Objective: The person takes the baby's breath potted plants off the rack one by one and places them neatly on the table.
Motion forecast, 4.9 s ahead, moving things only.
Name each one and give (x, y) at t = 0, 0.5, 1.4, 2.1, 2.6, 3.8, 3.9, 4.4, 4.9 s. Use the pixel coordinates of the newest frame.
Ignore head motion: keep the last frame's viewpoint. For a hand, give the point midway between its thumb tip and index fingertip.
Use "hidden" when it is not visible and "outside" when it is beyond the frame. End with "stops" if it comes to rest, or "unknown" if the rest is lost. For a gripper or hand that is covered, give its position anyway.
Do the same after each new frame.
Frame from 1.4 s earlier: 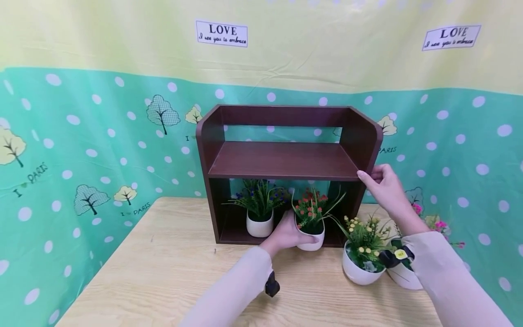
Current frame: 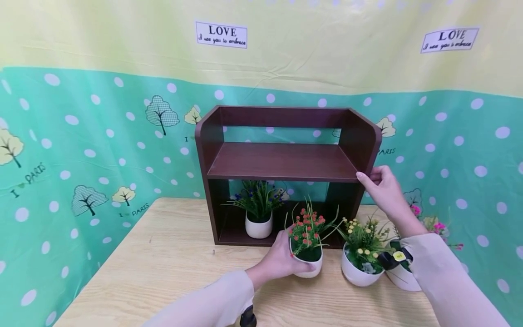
orange flower plant in white pot: (306, 247) (305, 253) (306, 257) stops
left hand: (303, 246) (302, 253) (299, 257) (283, 244) (264, 232) (247, 217) (250, 216) (259, 214) (260, 215)

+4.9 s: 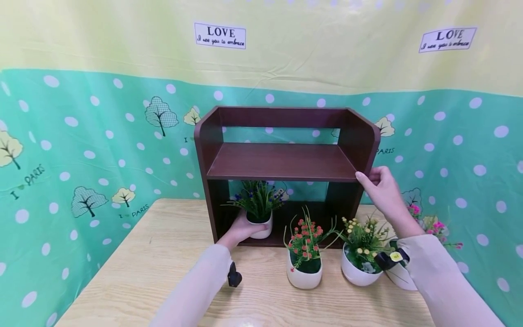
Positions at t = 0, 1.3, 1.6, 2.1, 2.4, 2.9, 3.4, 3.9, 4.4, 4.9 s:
purple flower plant in white pot: (259, 213) (259, 215) (257, 220) (256, 226) (254, 232) (253, 242) (254, 249) (252, 253) stops
left hand: (260, 216) (258, 218) (256, 223) (253, 232) (251, 239) (254, 250) (255, 260) (255, 269) (249, 266) (244, 241)

